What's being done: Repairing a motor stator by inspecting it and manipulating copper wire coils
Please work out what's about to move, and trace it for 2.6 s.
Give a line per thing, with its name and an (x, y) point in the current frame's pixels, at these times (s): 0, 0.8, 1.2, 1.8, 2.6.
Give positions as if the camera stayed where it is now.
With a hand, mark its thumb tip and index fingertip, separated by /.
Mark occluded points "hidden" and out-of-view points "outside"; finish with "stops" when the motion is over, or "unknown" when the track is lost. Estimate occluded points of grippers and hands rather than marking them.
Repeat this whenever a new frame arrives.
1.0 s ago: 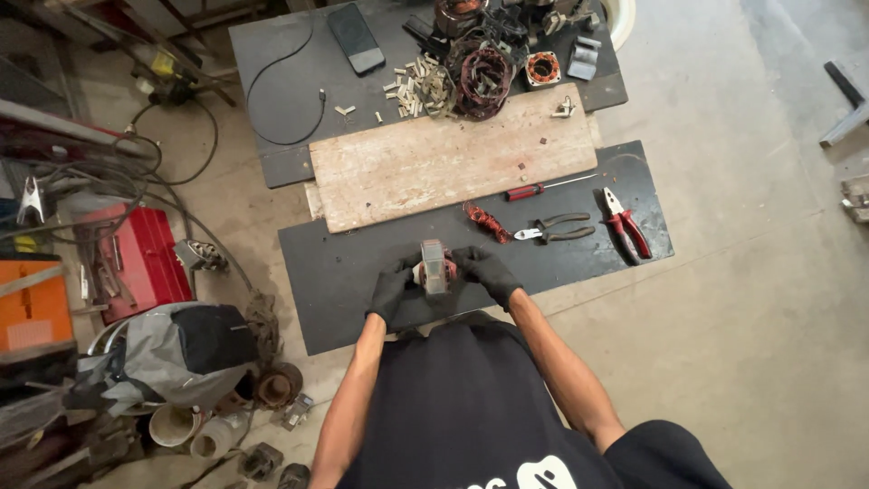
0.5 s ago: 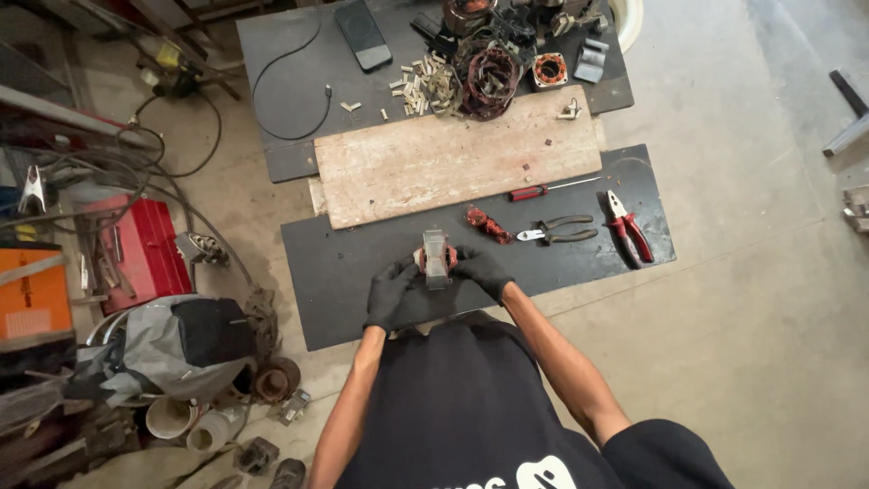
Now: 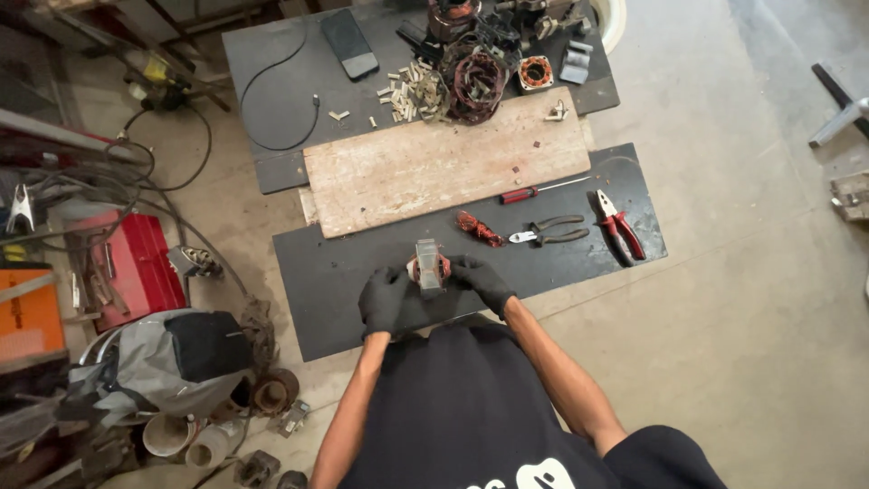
left hand: (406, 274)/(403, 276) (400, 271)/(398, 263) (412, 270)/(405, 271) (417, 273)/(418, 266) (406, 275)/(400, 270)

